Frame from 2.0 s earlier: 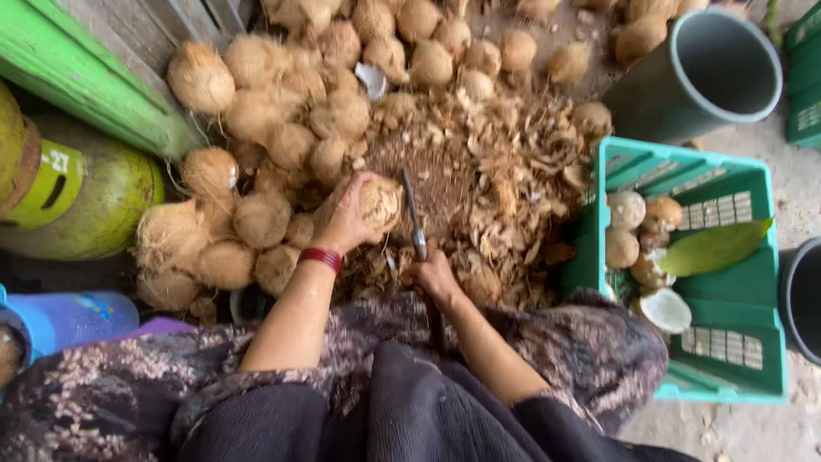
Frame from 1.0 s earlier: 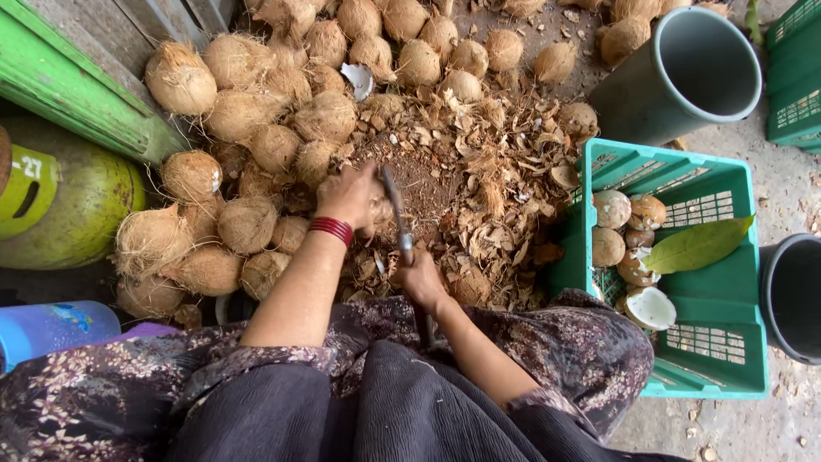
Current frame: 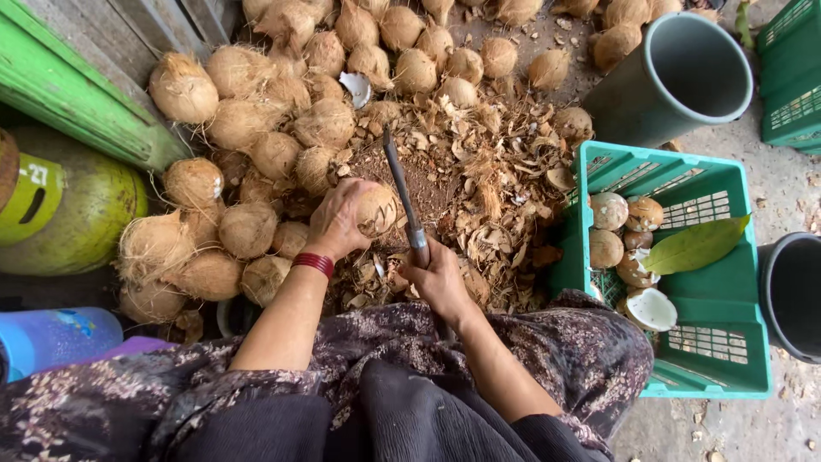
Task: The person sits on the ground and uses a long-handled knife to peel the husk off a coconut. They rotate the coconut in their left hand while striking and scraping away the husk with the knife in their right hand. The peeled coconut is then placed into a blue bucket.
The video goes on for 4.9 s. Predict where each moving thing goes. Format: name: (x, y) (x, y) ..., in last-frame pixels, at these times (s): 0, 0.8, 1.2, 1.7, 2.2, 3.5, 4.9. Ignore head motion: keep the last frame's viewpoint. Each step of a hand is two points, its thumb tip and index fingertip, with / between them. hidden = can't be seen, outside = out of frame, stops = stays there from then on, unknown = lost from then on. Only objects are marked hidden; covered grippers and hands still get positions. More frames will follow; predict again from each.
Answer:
left hand: (370, 238)/(375, 182) (382, 236)/(357, 183) (378, 243)/(340, 187) (375, 237)/(353, 192) (365, 231)/(349, 188) stops
right hand: (406, 270)/(416, 265) (397, 274)/(401, 272) (400, 273)/(402, 267) (400, 285)/(410, 270) (400, 282)/(406, 275) (391, 284)/(395, 276) (403, 290)/(407, 279)

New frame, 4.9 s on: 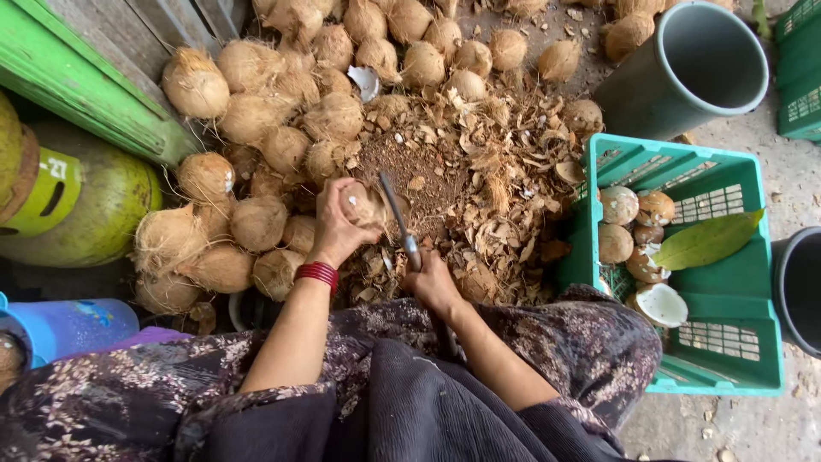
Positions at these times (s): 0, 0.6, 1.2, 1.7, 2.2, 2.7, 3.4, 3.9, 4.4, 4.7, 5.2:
long-handled knife: (409, 243) (401, 244) (423, 234) (417, 228) (429, 235) (410, 236) (426, 232) (417, 238) (419, 241) (417, 230) (403, 233)
left hand: (384, 235)/(353, 183) (398, 236)/(362, 183) (389, 235)/(366, 185) (385, 234)/(363, 179) (379, 235)/(365, 182) (395, 234)/(367, 172) (386, 238)/(369, 180) (390, 234)/(369, 178) (378, 238)/(354, 187) (379, 233)/(353, 174) (378, 224)/(353, 173)
right hand: (406, 288)/(410, 277) (409, 276)/(404, 265) (411, 269)/(413, 264) (412, 268)/(415, 263) (417, 269)/(421, 261) (409, 268)/(407, 255) (412, 268)/(411, 258) (407, 271)/(413, 264) (407, 275)/(410, 267) (406, 260)/(414, 259) (405, 269)/(402, 251)

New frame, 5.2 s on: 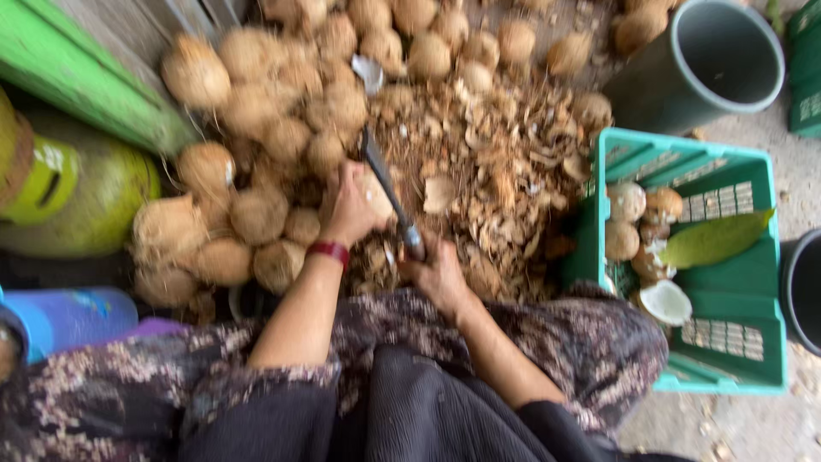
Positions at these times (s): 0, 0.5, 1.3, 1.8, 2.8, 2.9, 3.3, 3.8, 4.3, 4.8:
long-handled knife: (409, 232) (416, 242) (415, 226) (416, 229) (412, 235) (414, 235) (423, 212) (411, 245) (426, 239) (417, 235)
left hand: (384, 222)/(360, 170) (376, 226)/(375, 172) (386, 232)/(371, 171) (379, 219)/(374, 168) (394, 221)/(365, 161) (389, 222)/(366, 160) (389, 231)/(356, 169) (382, 240)/(366, 177) (382, 228)/(368, 172) (380, 230)/(383, 181)
right hand: (410, 268)/(408, 250) (408, 275)/(412, 269) (409, 265)/(414, 258) (408, 266)/(412, 258) (399, 266)/(405, 261) (396, 270)/(400, 261) (417, 271)/(419, 257) (402, 283)/(408, 277) (414, 271)/(418, 262) (403, 273)/(404, 264)

